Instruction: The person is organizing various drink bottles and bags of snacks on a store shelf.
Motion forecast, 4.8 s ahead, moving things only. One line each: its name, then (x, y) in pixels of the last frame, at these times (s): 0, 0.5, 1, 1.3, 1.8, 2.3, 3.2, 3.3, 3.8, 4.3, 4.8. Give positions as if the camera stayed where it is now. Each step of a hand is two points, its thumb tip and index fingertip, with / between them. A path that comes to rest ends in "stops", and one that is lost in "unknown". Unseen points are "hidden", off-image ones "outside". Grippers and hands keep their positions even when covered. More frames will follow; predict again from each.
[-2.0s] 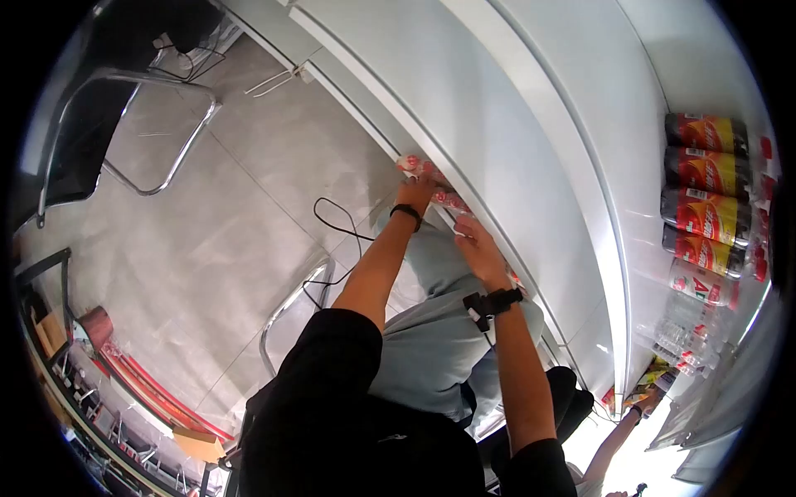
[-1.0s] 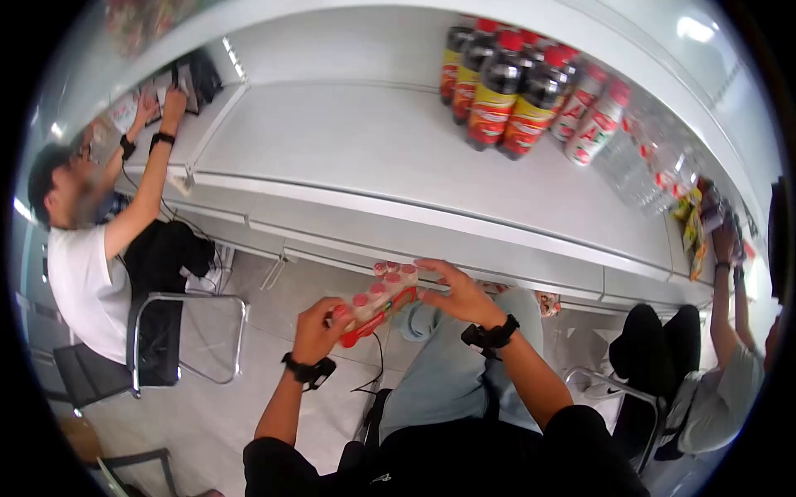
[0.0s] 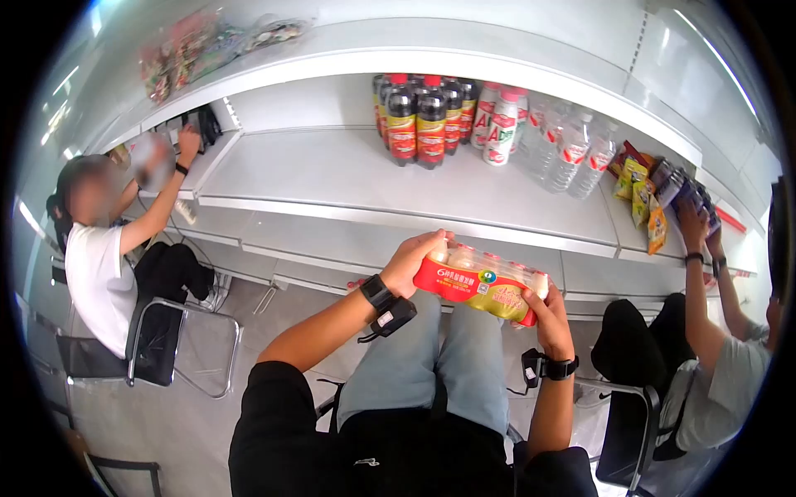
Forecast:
red multipack of small yogurt drinks: (481, 282) (364, 220) (333, 170) (327, 147) (339, 129) (338, 128) (341, 118) stops
left hand: (441, 233)/(452, 234) (316, 218)/(312, 196) (298, 170)/(291, 154) (303, 156)/(285, 146) (326, 139)/(309, 125) (336, 146)/(327, 130) (351, 298)/(357, 294) (348, 294)/(348, 289) (355, 301)/(347, 284) (359, 291)/(351, 296) (363, 280)/(359, 278)
right hand: (527, 289)/(524, 271) (399, 217)/(402, 189) (356, 172)/(371, 151) (350, 160)/(363, 141) (346, 150)/(360, 135) (349, 143)/(363, 135) (445, 278)/(441, 274) (470, 293)/(467, 289) (451, 302)/(449, 292) (445, 281)/(441, 275) (461, 287)/(456, 281)

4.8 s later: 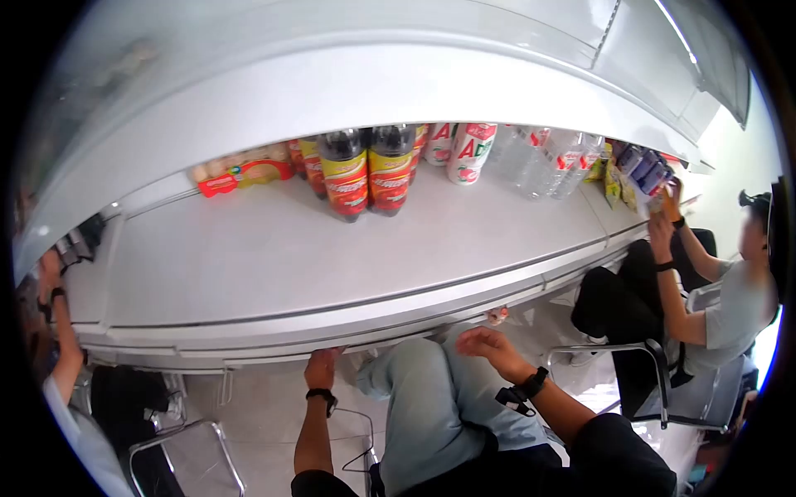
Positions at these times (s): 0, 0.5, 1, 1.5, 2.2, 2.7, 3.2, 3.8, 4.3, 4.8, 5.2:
red multipack of small yogurt drinks: (331, 352) (328, 427) (338, 364) (301, 292) (268, 249) (240, 208) (236, 185) (249, 188) stops
left hand: (336, 353)/(329, 351) (295, 441)/(283, 424) (240, 383)/(251, 354) (243, 326)/(226, 292) (220, 275)/(203, 253) (216, 228)/(205, 220) (233, 218)/(218, 198) (268, 263)/(266, 238) (398, 369)/(400, 357) (496, 346)/(497, 334) (523, 333)/(516, 322)
right hand: (472, 345)/(463, 339) (455, 390)/(439, 373) (416, 350)/(400, 332) (360, 285)/(367, 258) (322, 249)/(340, 227) (296, 255)/(295, 209) (278, 237)/(290, 187) (314, 287)/(301, 277) (490, 326)/(483, 324) (502, 323)/(499, 319) (514, 330)/(521, 316)

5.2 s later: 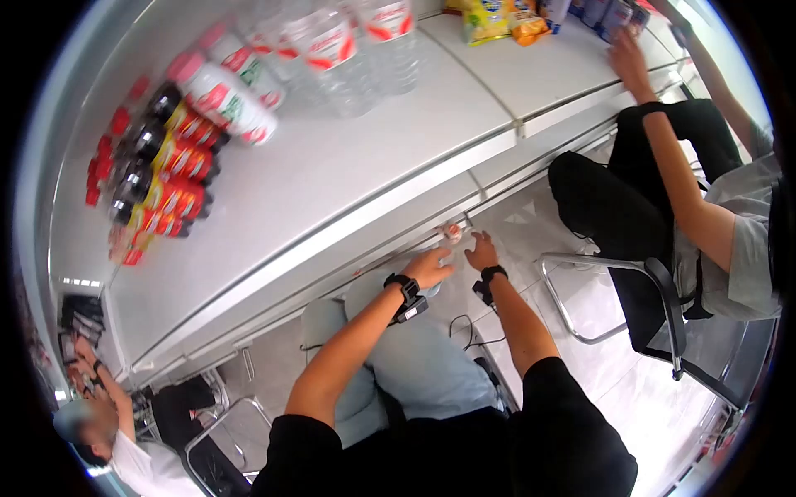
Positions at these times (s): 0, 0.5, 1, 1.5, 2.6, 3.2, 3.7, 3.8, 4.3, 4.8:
left hand: (451, 268)/(446, 252) (451, 267)/(449, 259) (430, 274)/(430, 269) (435, 273)/(436, 268) (268, 337)/(276, 323) (347, 321)/(346, 313) (344, 293)/(333, 285) (341, 290)/(335, 285) (339, 263)/(337, 260) (354, 286)/(351, 280)
right hand: (467, 252)/(474, 232) (444, 239)/(443, 228) (403, 229)/(402, 222) (407, 243)/(411, 232) (369, 296)/(361, 290) (386, 276)/(382, 275) (470, 299)/(464, 294) (467, 309)/(462, 303) (457, 323)/(454, 318) (422, 319)/(417, 313)

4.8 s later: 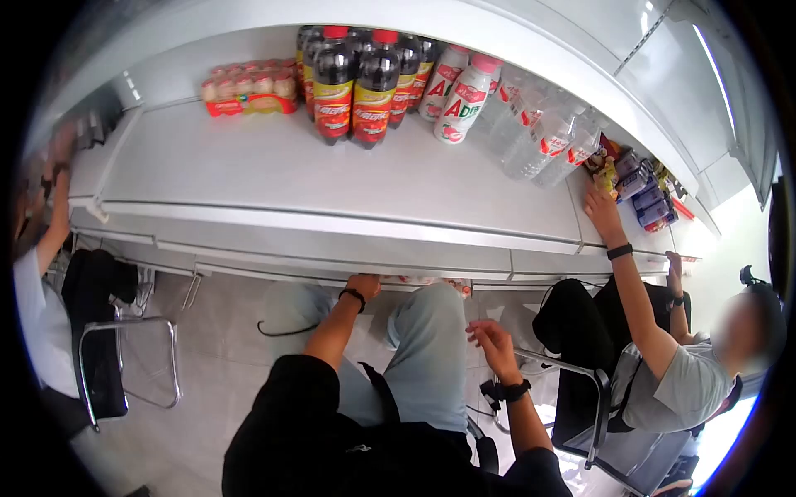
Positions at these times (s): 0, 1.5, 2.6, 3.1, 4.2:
white bottle with orange cap: hidden (471, 299) (229, 154) (167, 135) (189, 95)
left hand: (375, 286)/(374, 280) (440, 304)/(442, 273) (239, 190)/(238, 151) (194, 155)/(175, 131) (204, 94)/(196, 88)
right hand: (478, 329)/(473, 324) (482, 294)/(466, 252) (252, 192)/(264, 144) (217, 169)/(220, 138) (210, 168)/(206, 157)

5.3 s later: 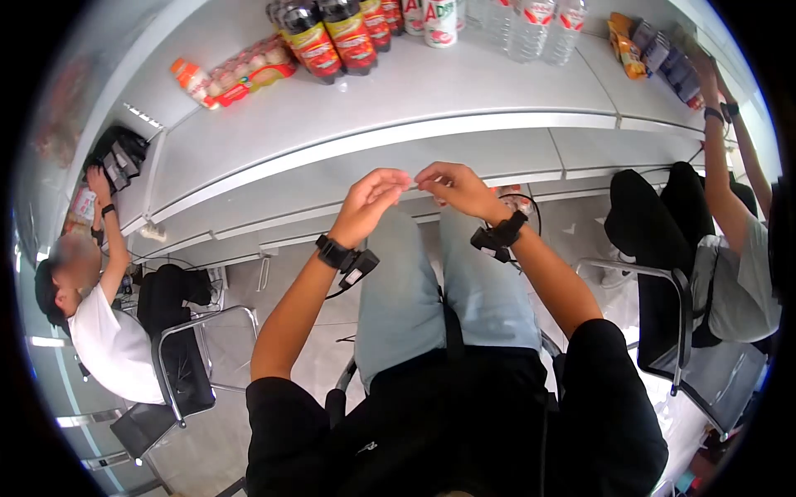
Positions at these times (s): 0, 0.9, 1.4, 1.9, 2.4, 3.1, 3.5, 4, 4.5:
white bottle with orange cap: hidden hidden hidden (442, 229) (321, 204) (178, 131) (147, 146) (186, 114) (183, 96)
left hand: (399, 191)/(407, 179) (444, 206)/(435, 201) (447, 199)/(441, 195) (447, 227)/(436, 211) (355, 192)/(334, 158) (244, 151)/(219, 117) (196, 149)/(180, 138) (199, 116)/(192, 117) (201, 117)/(183, 122)
right hand: (427, 184)/(421, 182) (516, 221)/(514, 219) (525, 227)/(522, 225) (526, 185)/(525, 170) (376, 235)/(365, 163) (225, 144)/(232, 111) (234, 149)/(231, 137) (234, 150)/(233, 146) (237, 144)/(237, 143)

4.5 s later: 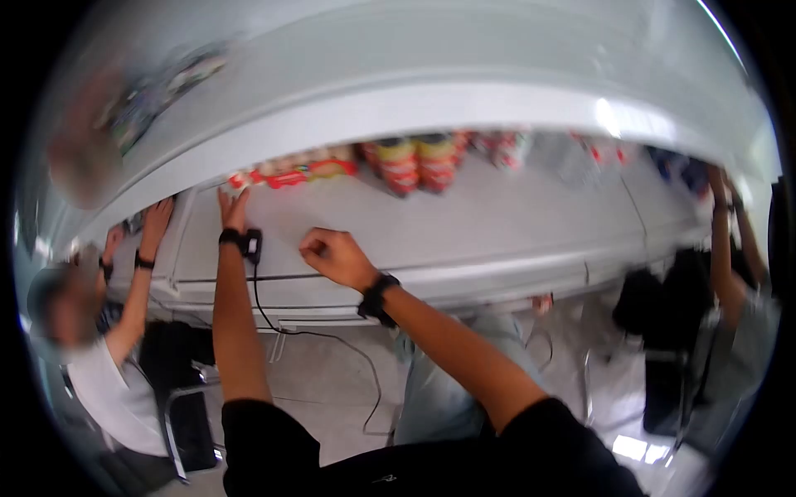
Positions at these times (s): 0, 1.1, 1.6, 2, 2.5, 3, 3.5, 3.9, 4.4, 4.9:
white bottle with orange cap: hidden hidden hidden hidden hidden hidden (490, 327) (424, 373) (254, 268) (277, 216)
white bottle with orange cap: hidden hidden hidden hidden hidden hidden (568, 324) (550, 332) (330, 238) (311, 232)
left hand: (241, 191)/(219, 188) (492, 313)/(486, 302) (503, 299)/(495, 288) (509, 300)/(501, 289) (505, 304)/(498, 293) (503, 308)/(498, 296) (495, 333)/(491, 315) (414, 380)/(402, 345) (241, 262)/(231, 228) (279, 242)/(259, 204)
right hand: (304, 254)/(303, 252) (534, 310)/(537, 294) (520, 303)/(520, 299) (520, 287)/(519, 281) (519, 299)/(520, 295) (518, 295)/(520, 289) (568, 322)/(580, 311) (567, 344)/(586, 315) (330, 218)/(338, 185) (313, 223)/(325, 186)

